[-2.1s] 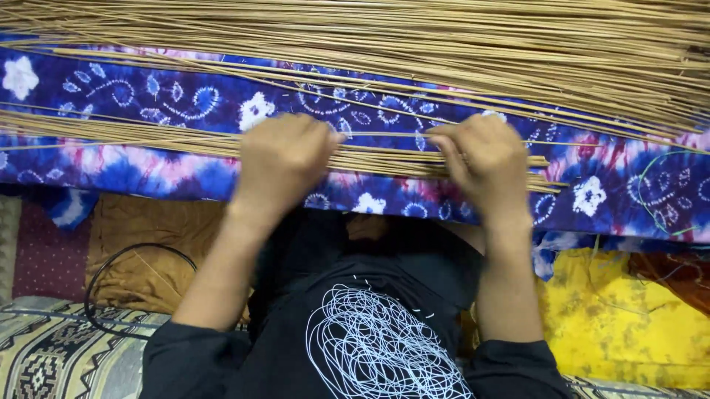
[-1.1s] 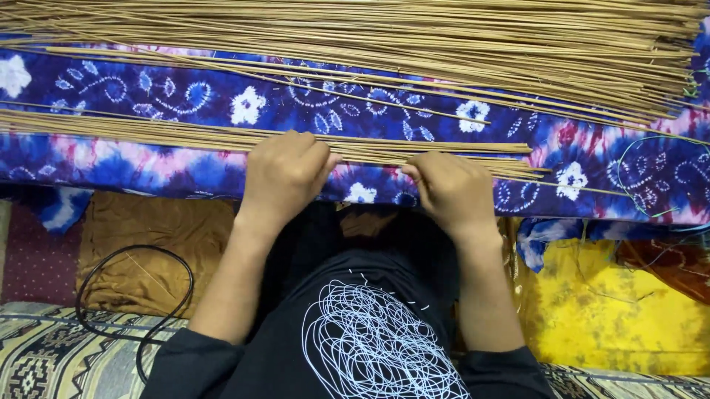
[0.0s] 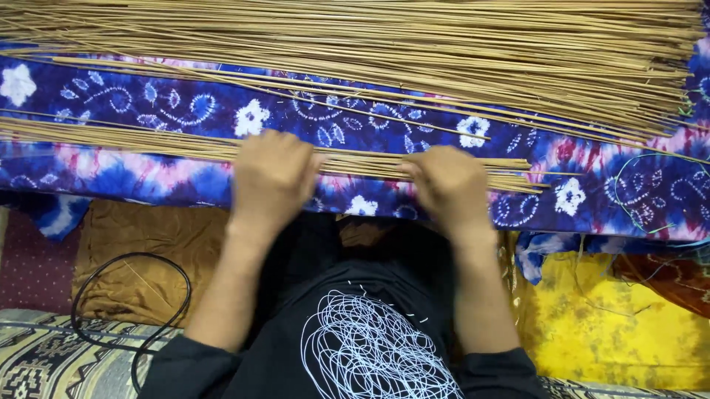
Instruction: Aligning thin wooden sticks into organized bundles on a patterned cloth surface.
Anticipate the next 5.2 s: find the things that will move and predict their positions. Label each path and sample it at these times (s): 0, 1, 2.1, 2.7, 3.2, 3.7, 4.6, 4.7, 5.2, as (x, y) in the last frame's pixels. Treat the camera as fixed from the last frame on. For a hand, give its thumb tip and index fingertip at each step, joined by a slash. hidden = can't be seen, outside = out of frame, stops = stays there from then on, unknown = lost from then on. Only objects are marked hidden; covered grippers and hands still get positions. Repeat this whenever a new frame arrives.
bundle of thin wooden sticks: (272, 153) (272, 153) (277, 166) (279, 166) (280, 160) (273, 166) (283, 164) (283, 167) (272, 167)
single thin wooden stick: (305, 153) (288, 145) hidden hidden hidden hidden hidden hidden hidden
left hand: (318, 155)/(303, 164) (301, 144)/(288, 149) (323, 179)/(288, 165) (323, 177)/(286, 164) (295, 147)/(267, 163) (284, 150)/(269, 171) (309, 147)/(287, 167) (303, 145)/(282, 170) (322, 154)/(307, 174)
right hand: (404, 162)/(407, 162) (423, 152)/(424, 151) (452, 198)/(462, 180) (452, 197)/(463, 183) (439, 182)/(447, 158) (628, 176)/(569, 117) (604, 163)/(572, 106) (634, 176)/(596, 108) (564, 177)/(498, 117)

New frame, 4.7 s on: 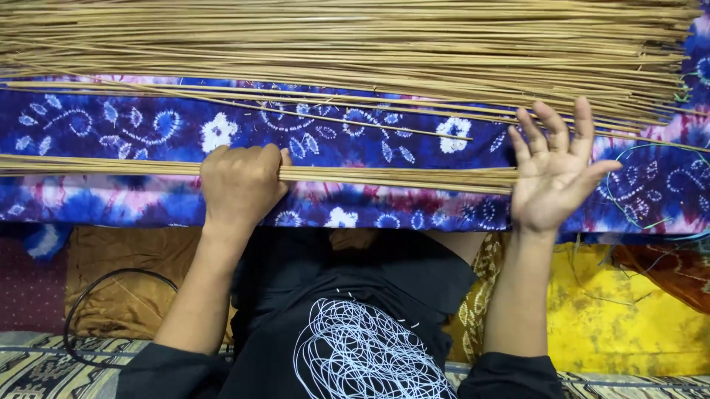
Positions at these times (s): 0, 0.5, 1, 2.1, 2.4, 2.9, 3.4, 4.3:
bundle of thin wooden sticks: (255, 172) (246, 172) (246, 161) (236, 175) (242, 171) (281, 174) stops
left hand: (286, 146)/(267, 173) (307, 154)/(292, 175) (321, 167)/(298, 150) (299, 167)/(297, 181) (317, 163)/(315, 177) (295, 158)/(265, 174) (293, 178)/(289, 167) (371, 175)/(368, 165)
right hand: (621, 164)/(582, 96) (550, 169)/(483, 109) (546, 141)/(547, 126) (487, 169)/(458, 132) (404, 190)/(418, 170) (416, 192)/(431, 174) (433, 192)/(431, 176) (435, 185)/(426, 169)

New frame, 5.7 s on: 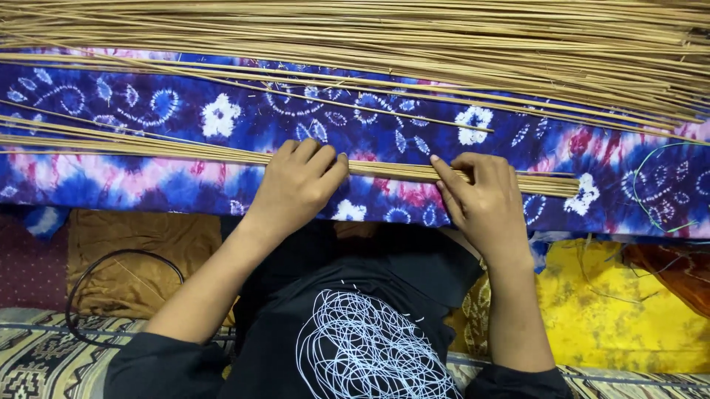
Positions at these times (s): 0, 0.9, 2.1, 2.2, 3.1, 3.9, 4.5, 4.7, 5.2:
bundle of thin wooden sticks: (288, 162) (288, 163) (283, 163) (282, 162) (276, 162) (284, 162) (256, 164) stops
single thin wooden stick: (250, 86) (250, 86) (250, 86) (250, 86) (250, 86) (250, 86) (227, 85) (227, 86) (263, 112)
left hand: (345, 160)/(342, 161) (333, 162)/(328, 163) (275, 100)/(279, 102) (261, 103)/(263, 104) (314, 155)/(303, 158) (321, 168)/(313, 160) (299, 100)/(291, 94) (304, 93)/(293, 90) (323, 120)/(314, 117)
right hand: (440, 177)/(433, 162) (378, 175)/(370, 155) (382, 171)/(377, 159) (380, 171)/(377, 158) (379, 166)/(370, 163) (459, 184)/(457, 165) (446, 125)/(446, 119) (464, 113)/(466, 116) (453, 138)/(438, 136)

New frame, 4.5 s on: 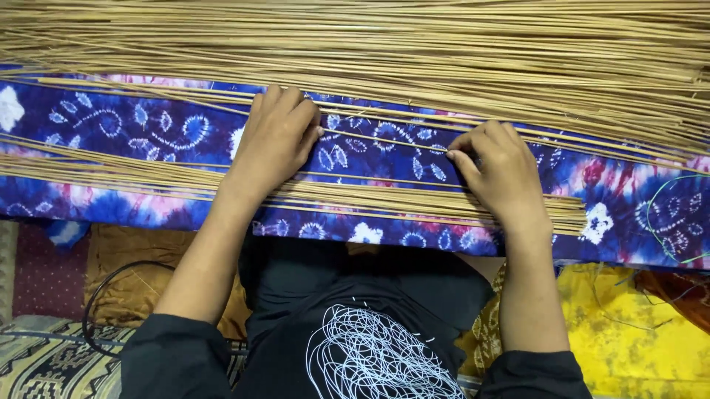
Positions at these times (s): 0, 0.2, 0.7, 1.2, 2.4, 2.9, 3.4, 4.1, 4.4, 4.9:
single thin wooden stick: (272, 117) (273, 119) (310, 144) (304, 146) (304, 153) (306, 157) (326, 162) (342, 160) (348, 165) (371, 168)
left hand: (319, 129)/(313, 124) (325, 123)/(316, 120) (343, 148)/(336, 145) (336, 149)/(336, 152) (341, 152)/(337, 157) (343, 156)/(339, 160) (350, 156)/(347, 163) (339, 154)/(336, 158) (355, 163)/(349, 162) (386, 158)/(378, 167)
right hand: (454, 154)/(455, 149) (470, 145)/(473, 147) (462, 167)/(448, 165) (464, 168)/(462, 152) (430, 164)/(420, 163) (417, 168)/(416, 168) (414, 166)/(414, 166) (422, 161)/(421, 163) (418, 167)/(419, 170) (416, 174)/(420, 175)

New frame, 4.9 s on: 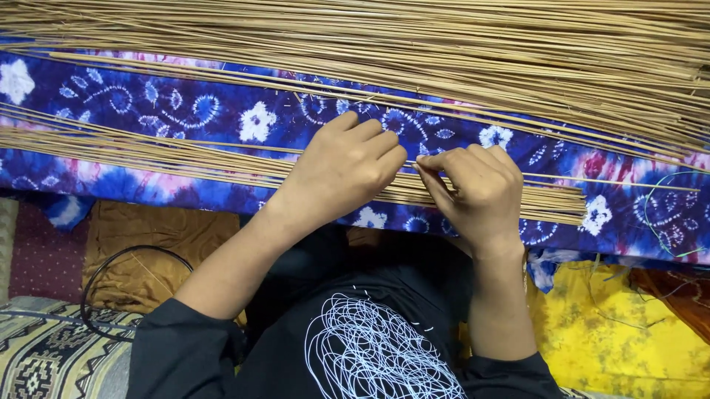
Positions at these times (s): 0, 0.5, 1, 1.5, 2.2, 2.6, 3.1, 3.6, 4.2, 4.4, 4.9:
single thin wooden stick: (383, 160) (376, 158) (368, 158) (384, 162) (385, 159) (383, 160) (381, 156) (384, 161) (371, 149) (349, 158) (310, 154)
left hand: (394, 148)/(385, 158) (344, 130)/(325, 144) (358, 155)/(358, 150) (342, 157)/(338, 161) (338, 154)/(334, 162) (342, 150)/(336, 155) (338, 144)/(334, 150) (343, 153)/(342, 154) (317, 140)/(315, 145) (363, 156)/(364, 164) (330, 148)/(330, 156)
right hand: (424, 165)/(428, 167) (429, 164)/(433, 164) (415, 163)/(409, 160) (431, 156)/(429, 160) (427, 164)/(424, 162) (420, 157)/(417, 157) (428, 154)/(424, 157) (406, 162)/(405, 163) (434, 150)/(433, 155) (402, 167)/(400, 168) (430, 169)/(418, 164)

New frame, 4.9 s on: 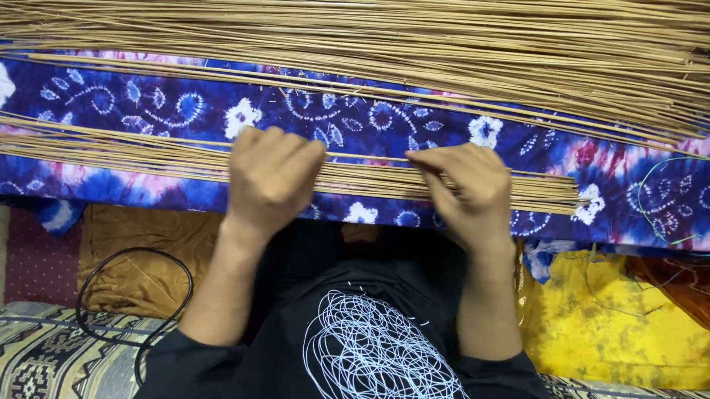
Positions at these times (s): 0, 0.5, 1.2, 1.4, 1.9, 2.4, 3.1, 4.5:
single thin wooden stick: (300, 152) (289, 147) (278, 145) (274, 146) (275, 149) (280, 147) (283, 143) (275, 145)
left hand: (319, 145)/(320, 153) (317, 144)/(313, 146) (377, 152)/(378, 153) (387, 161)/(382, 156) (381, 153)/(384, 157) (365, 139)/(351, 159) (363, 141)/(368, 148) (389, 151)/(389, 158)
right hand: (424, 163)/(411, 159) (438, 162)/(424, 140) (429, 164)/(418, 136) (425, 165)/(413, 138) (420, 168)/(408, 144) (422, 165)/(411, 141) (415, 166)/(405, 141) (423, 159)/(419, 166)

